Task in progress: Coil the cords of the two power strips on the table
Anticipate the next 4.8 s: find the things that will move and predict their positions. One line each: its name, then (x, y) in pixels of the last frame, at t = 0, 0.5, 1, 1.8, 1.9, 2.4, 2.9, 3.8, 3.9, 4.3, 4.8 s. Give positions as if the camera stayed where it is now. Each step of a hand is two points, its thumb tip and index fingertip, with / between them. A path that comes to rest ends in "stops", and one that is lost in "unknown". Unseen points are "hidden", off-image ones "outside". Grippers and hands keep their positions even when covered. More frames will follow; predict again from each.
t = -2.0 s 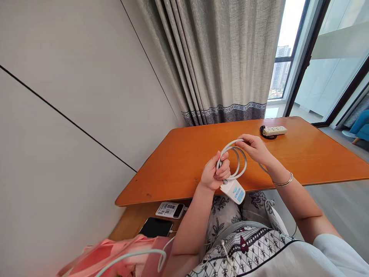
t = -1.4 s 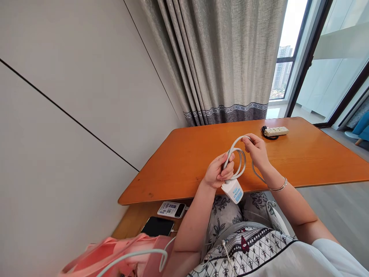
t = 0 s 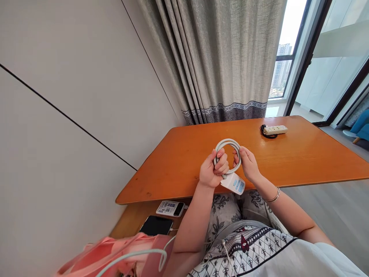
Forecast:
white power strip with blue sockets and pale cord: (233, 182) (234, 183) (234, 181) (230, 176) (228, 174) (224, 173) (228, 187) (234, 184) (230, 177) (218, 166) (227, 177)
right hand: (240, 147)/(233, 154) (239, 148)/(232, 154) (241, 147)/(234, 153) (232, 162)/(227, 158) (234, 167)/(229, 157) (235, 179)/(230, 178) (231, 171)/(231, 157) (240, 158)/(232, 158) (240, 166)/(232, 159) (250, 174)/(243, 164) (234, 170)/(234, 170)

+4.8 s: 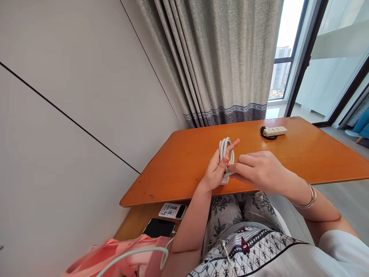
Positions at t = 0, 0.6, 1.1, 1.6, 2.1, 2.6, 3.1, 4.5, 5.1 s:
white power strip with blue sockets and pale cord: (225, 177) (232, 189) (219, 170) (230, 186) (232, 194) (231, 187) (231, 175) (242, 151) (240, 155)
left hand: (227, 157)/(233, 150) (204, 158)/(210, 166) (203, 150)/(207, 153) (225, 165)/(241, 172) (215, 161)/(219, 162) (226, 142)/(231, 147) (212, 138)/(218, 141) (222, 151)/(230, 149) (223, 151)/(228, 154)
right hand: (233, 171)/(233, 171) (235, 152)/(232, 157) (248, 176)/(238, 165) (227, 168)/(231, 166) (239, 155)/(232, 153) (240, 148)/(242, 158) (232, 181)/(231, 175) (246, 149)/(249, 147) (244, 153)/(247, 150)

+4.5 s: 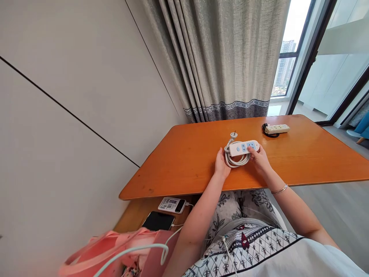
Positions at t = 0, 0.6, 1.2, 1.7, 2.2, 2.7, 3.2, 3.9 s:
white power strip with blue sockets and pale cord: (243, 148) (242, 152) (247, 148) (246, 148) (247, 148) (246, 150) (245, 152) (277, 148)
left hand: (223, 147)/(231, 146) (224, 148)/(229, 150) (241, 153)/(237, 148) (237, 152)/(236, 156) (238, 155)/(241, 156) (229, 149)/(234, 153) (223, 149)/(234, 152) (233, 153)/(236, 154)
right hand: (248, 146)/(250, 144) (246, 150)/(249, 147) (251, 147)/(254, 146) (251, 148)/(252, 146) (251, 148)/(253, 146) (251, 148)/(254, 147) (249, 150)/(254, 147) (280, 147)/(288, 143)

